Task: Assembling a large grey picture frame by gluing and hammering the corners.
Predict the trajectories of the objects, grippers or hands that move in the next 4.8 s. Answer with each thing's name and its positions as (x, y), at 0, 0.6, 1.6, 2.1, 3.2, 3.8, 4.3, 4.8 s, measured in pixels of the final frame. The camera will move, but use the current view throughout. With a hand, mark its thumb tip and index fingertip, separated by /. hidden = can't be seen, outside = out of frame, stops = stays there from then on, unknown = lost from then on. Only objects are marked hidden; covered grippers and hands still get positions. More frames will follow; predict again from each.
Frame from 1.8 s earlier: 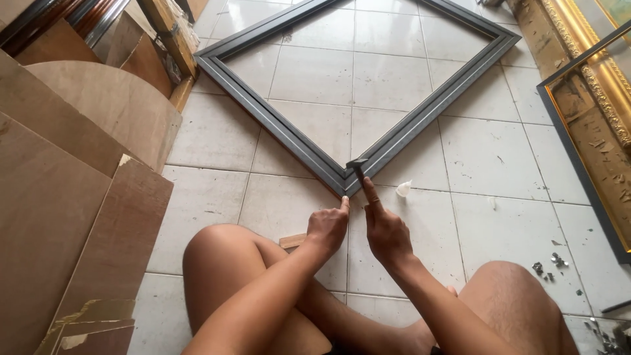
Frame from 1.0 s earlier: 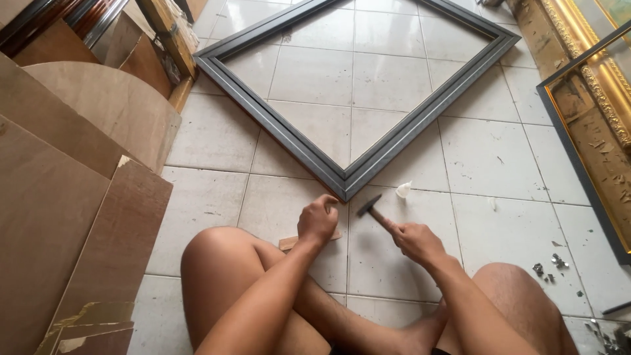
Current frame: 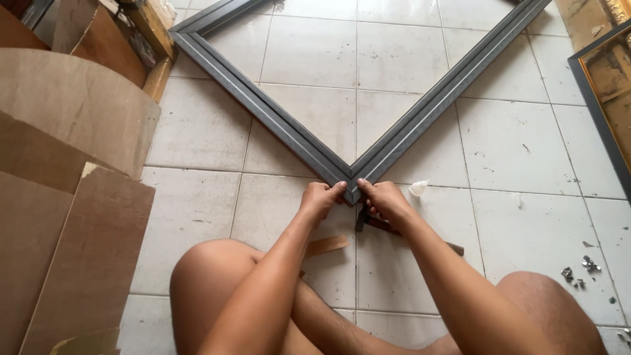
small white glue bottle: (418, 188) (418, 188) (365, 222) (367, 222) (367, 220) (423, 199) stops
left hand: (344, 186)/(341, 203) (347, 189)/(344, 206) (342, 195)/(341, 205) (343, 196)/(341, 204) (342, 196)/(341, 205) (356, 203)/(350, 211) stops
right hand: (363, 182)/(365, 200) (392, 187)/(402, 195) (360, 224)/(366, 225) (360, 222)/(366, 225) (361, 218)/(362, 231) (416, 203)/(421, 198) (418, 208)/(438, 190) (368, 213)/(366, 209)

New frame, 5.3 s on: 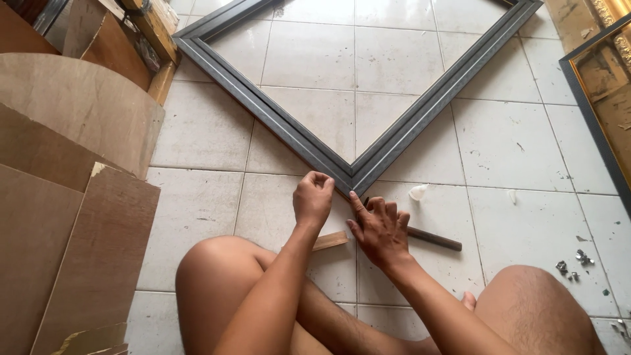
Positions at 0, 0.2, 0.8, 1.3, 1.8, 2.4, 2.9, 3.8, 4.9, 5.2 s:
left hand: (331, 183)/(331, 184) (333, 185)/(333, 186) (339, 180)/(339, 196) (341, 184)/(341, 201) (339, 177)/(340, 196) (327, 177)/(335, 197) (292, 170)/(341, 164) (347, 182)/(345, 195) stops
right hand: (351, 218)/(352, 194) (346, 214)/(350, 190) (365, 180)/(368, 195) (362, 180)/(365, 198) (362, 176)/(363, 195) (369, 209)/(372, 208) (331, 213)/(329, 203) (380, 193)/(384, 186) (367, 190)/(360, 179) (367, 188)/(371, 164)

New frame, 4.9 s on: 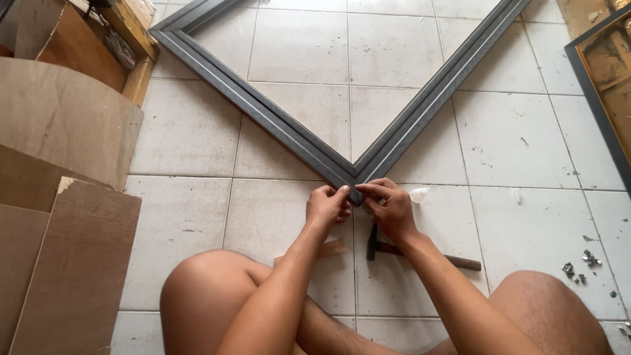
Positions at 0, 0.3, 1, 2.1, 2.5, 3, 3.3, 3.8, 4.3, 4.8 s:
wooden-handled hammer: (424, 255) (424, 255) (424, 255) (424, 255) (424, 255) (424, 255) (420, 256) (401, 232) (386, 230) (388, 217)
left hand: (345, 189)/(344, 199) (347, 190)/(342, 196) (347, 191)/(341, 197) (347, 192)/(341, 197) (346, 192)/(341, 197) (341, 197)/(337, 200) (353, 205)/(351, 219) (351, 205)/(343, 218) (356, 207)/(344, 215) (356, 204)/(344, 214)
right hand: (365, 196)/(357, 185) (365, 194)/(369, 169) (356, 196)/(357, 190) (366, 195)/(371, 159) (371, 193)/(383, 159) (354, 198)/(360, 176) (403, 263)/(400, 236) (387, 225)/(387, 191) (378, 225)/(368, 193) (378, 219)/(373, 184)

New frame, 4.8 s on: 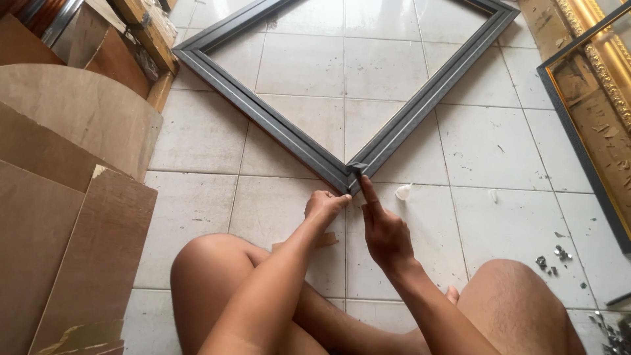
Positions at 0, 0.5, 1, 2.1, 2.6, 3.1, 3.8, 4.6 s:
wooden-handled hammer: (373, 202) (370, 216) (369, 215) (387, 250) (377, 244) stops
small flat wooden strip: (317, 241) (317, 241) (317, 241) (318, 241) (354, 195) (374, 124) (339, 126) (345, 151)
left hand: (349, 200)/(338, 209) (349, 202)/(339, 209) (350, 204)/(340, 210) (328, 254)/(318, 227) (369, 182)/(351, 177) (321, 166)/(313, 194) (330, 167)/(329, 184) (331, 169)/(329, 186)
right hand: (365, 206)/(361, 176) (365, 214)/(359, 187) (362, 215)/(355, 186) (377, 230)/(383, 243) (360, 210)/(359, 205) (380, 133)/(376, 122) (349, 128)/(348, 123) (348, 149)/(344, 152)

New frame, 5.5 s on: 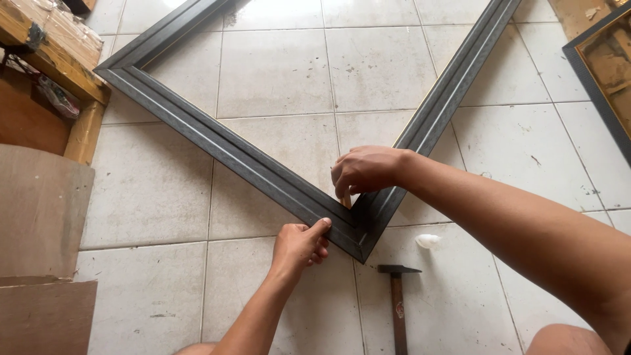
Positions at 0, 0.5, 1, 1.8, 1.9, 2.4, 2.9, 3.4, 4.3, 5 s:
large grey picture frame: (322, 77) (329, 72) (337, 57) stops
small flat wooden strip: (346, 195) (356, 181) stops
left hand: (327, 223)/(325, 245) (324, 221)/(315, 258) (538, 320)/(528, 308) (579, 324)/(563, 309) (581, 325)/(561, 313) (589, 333)/(570, 320) (599, 335)/(577, 326) (590, 338)/(573, 326) outside (373, 251)/(378, 236)
right hand: (352, 193)/(343, 199) (470, 221)/(458, 212) outside (630, 324)/(622, 307) (630, 323)/(624, 307) (628, 316)/(621, 306) (619, 321)/(615, 312) outside outside (513, 240)/(506, 224)

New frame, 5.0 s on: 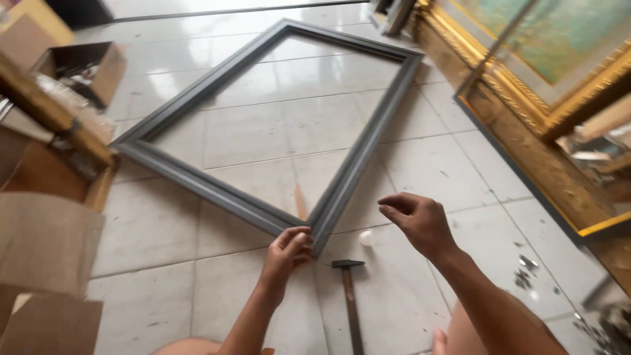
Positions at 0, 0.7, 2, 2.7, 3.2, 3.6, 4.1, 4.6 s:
wooden-handled hammer: (350, 304) (350, 304) (350, 304) (350, 304) (350, 304) (350, 304) (355, 317) (336, 259)
left hand: (304, 238)/(310, 231) (340, 147)/(337, 135) (291, 248)/(286, 260) (318, 259)/(301, 285) (318, 263)/(304, 287) (317, 262)/(306, 283) (315, 264)/(294, 279) (325, 268)/(305, 241)
right hand: (382, 211)/(380, 203) (418, 136)/(411, 124) (326, 205)/(318, 201) (313, 230)/(313, 209) (311, 228)/(308, 209) (321, 225)/(322, 211) (349, 317)/(363, 318) (333, 273)/(339, 238)

